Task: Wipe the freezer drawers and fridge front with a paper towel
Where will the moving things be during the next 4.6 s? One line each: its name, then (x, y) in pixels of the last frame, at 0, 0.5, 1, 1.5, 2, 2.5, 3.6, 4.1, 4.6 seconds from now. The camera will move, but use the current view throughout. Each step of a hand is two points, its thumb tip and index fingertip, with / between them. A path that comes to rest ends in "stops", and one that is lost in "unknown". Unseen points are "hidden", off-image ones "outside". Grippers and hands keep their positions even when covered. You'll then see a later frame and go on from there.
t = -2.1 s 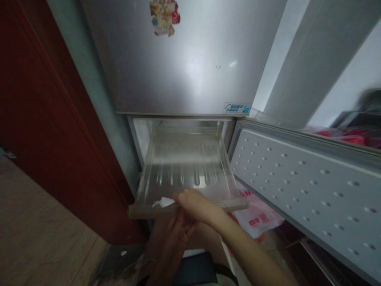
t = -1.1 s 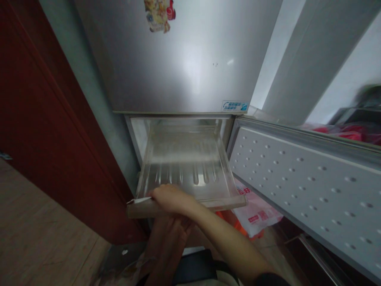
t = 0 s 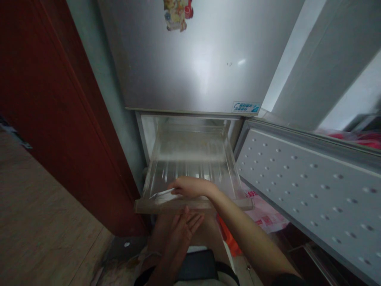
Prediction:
white paper towel: (165, 196) (219, 194) (218, 192) (217, 189) (180, 191) (155, 202) (223, 193) (184, 196) (157, 201)
left hand: (187, 208)/(187, 209) (188, 208)/(188, 206) (188, 205)/(188, 202) (188, 206)/(186, 200) (187, 206)/(187, 198) (184, 198)/(189, 194) (189, 210)/(188, 206) (187, 208)/(189, 199) unknown
right hand: (175, 193)/(174, 198) (226, 192)/(223, 197) unknown

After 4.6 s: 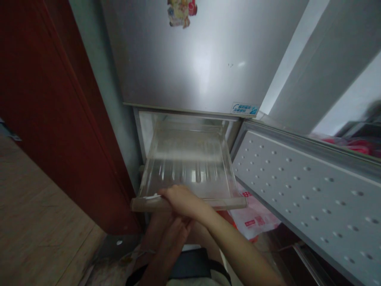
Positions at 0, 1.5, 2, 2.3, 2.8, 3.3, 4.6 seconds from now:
white paper towel: (152, 199) (190, 196) (177, 195) (147, 199) (211, 193) (207, 176) (187, 187)
right hand: (166, 198)/(161, 199) (201, 197)/(195, 197) (190, 198)/(184, 196) (163, 198)/(157, 197) (221, 194)/(215, 196) (216, 174)/(210, 174) (199, 185)/(191, 179)

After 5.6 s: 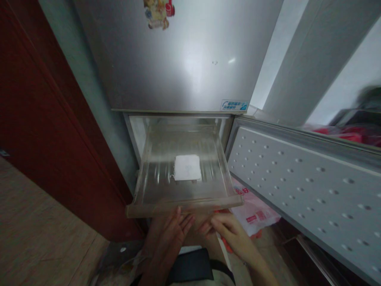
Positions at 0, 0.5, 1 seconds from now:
left hand: (177, 212)/(180, 204) (176, 212)/(181, 209) (175, 211)/(182, 212)
right hand: (206, 218)/(198, 231) (198, 215)/(190, 220) (199, 209)/(194, 212)

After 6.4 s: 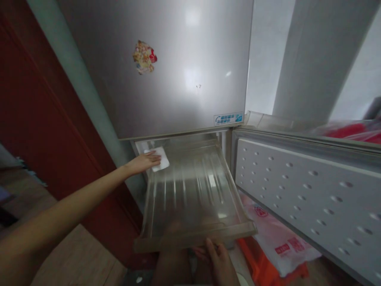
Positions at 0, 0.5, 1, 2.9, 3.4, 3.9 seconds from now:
white paper towel: (159, 159) (159, 159) (151, 171) hidden hidden (142, 218)
left hand: (154, 162)/(160, 165) (157, 159)/(162, 161) (148, 175)/(154, 178) unknown
right hand: (209, 238)/(204, 242) (197, 239)/(195, 247) (194, 241)/(192, 249) (194, 243)/(192, 245) (190, 253)/(192, 245) (193, 245)/(194, 246)

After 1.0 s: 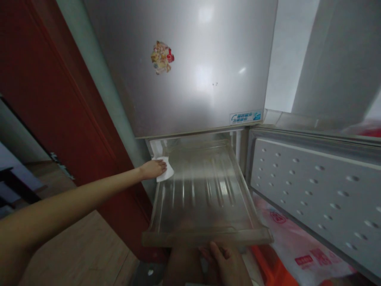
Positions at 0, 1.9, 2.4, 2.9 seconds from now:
white paper towel: (165, 169) hidden hidden (157, 215)
right hand: (210, 242)/(207, 250) (209, 245)/(207, 246) (205, 254)/(207, 247) (209, 246)/(209, 248)

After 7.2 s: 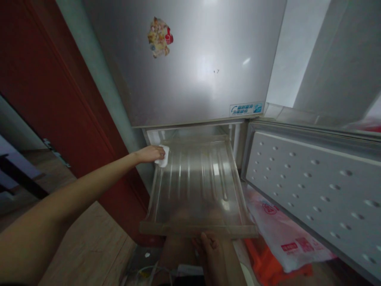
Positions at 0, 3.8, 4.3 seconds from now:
white paper towel: (163, 156) (158, 194) hidden
left hand: (162, 156)/(163, 158) (160, 195)/(160, 193) unknown

